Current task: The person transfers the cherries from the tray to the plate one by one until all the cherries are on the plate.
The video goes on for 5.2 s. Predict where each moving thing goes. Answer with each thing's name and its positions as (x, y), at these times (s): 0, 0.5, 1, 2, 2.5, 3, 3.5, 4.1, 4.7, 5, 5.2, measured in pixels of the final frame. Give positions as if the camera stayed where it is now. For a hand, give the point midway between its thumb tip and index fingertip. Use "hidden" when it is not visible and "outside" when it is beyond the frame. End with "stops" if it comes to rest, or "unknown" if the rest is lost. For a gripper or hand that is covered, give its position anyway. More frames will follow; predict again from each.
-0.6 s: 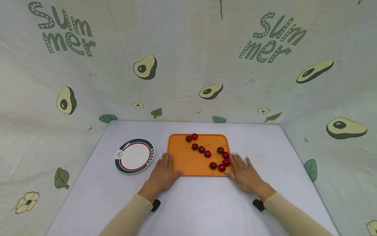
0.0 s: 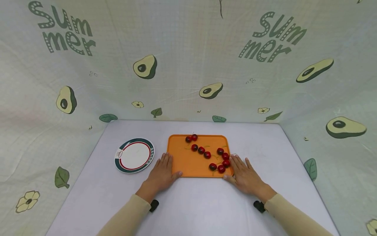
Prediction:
white plate with green rim: (135, 155) (135, 155) (135, 155) (142, 160) (144, 162) stops
left hand: (176, 167) (162, 151) (123, 144) (130, 150) (132, 157) stops

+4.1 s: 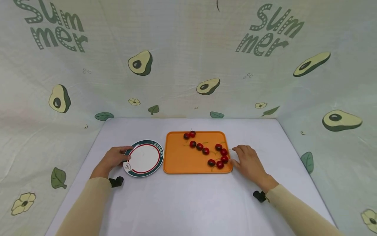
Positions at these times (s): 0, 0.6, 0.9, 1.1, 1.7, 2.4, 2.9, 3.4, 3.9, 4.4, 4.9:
red cherry: (211, 163) (211, 163) (211, 161) (210, 160) (204, 155) (192, 148) (179, 146) (165, 146) (154, 148) (147, 153) (137, 165)
right hand: (234, 157) (216, 166) (213, 165) (213, 163) (206, 157) (194, 150) (180, 147) (166, 147) (156, 149) (151, 151) (159, 147)

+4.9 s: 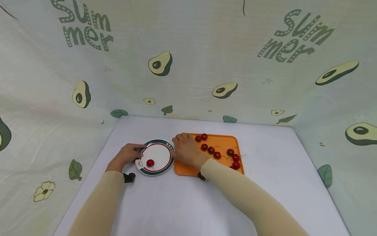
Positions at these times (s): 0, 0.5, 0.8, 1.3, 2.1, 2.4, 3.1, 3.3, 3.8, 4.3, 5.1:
red cherry: (232, 168) (232, 168) (232, 168) (232, 168) (233, 168) (231, 165) (205, 149) (196, 147) (181, 147) (170, 150) (164, 151)
right hand: (173, 148) (196, 146) (213, 149) (232, 164) (233, 171) (230, 168) (206, 150) (197, 148) (181, 147) (171, 151) (165, 152)

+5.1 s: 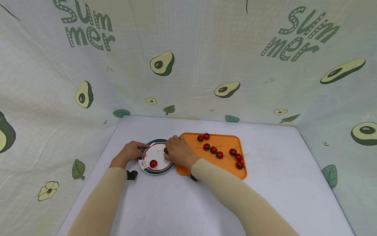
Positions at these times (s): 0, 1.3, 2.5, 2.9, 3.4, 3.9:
red cherry: (220, 155) hidden (219, 152) (217, 149) (205, 147) (192, 145)
right hand: (167, 151) (214, 151) (220, 154) (217, 151) (205, 149) (193, 147)

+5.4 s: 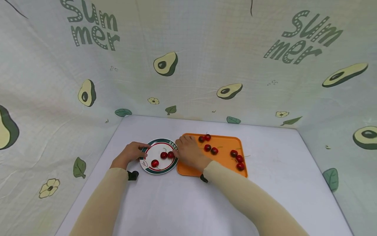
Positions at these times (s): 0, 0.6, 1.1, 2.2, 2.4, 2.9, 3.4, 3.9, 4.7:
red cherry: (207, 148) (207, 148) (207, 148) (201, 148) (200, 149) (194, 151) (183, 147) (172, 144) (167, 146)
right hand: (176, 149) (208, 148) (209, 150) (202, 150) (201, 151) (195, 152) (184, 149) (174, 147) (168, 146)

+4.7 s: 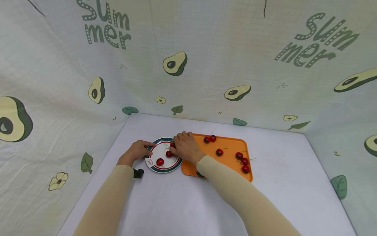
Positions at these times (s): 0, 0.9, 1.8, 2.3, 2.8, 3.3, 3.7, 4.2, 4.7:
red cherry: (219, 152) (219, 152) (219, 152) (222, 154) (223, 152) (214, 151) (206, 149) (197, 149) (186, 151)
right hand: (174, 146) (202, 148) (220, 155) (223, 156) (224, 155) (215, 153) (207, 150) (198, 151) (186, 153)

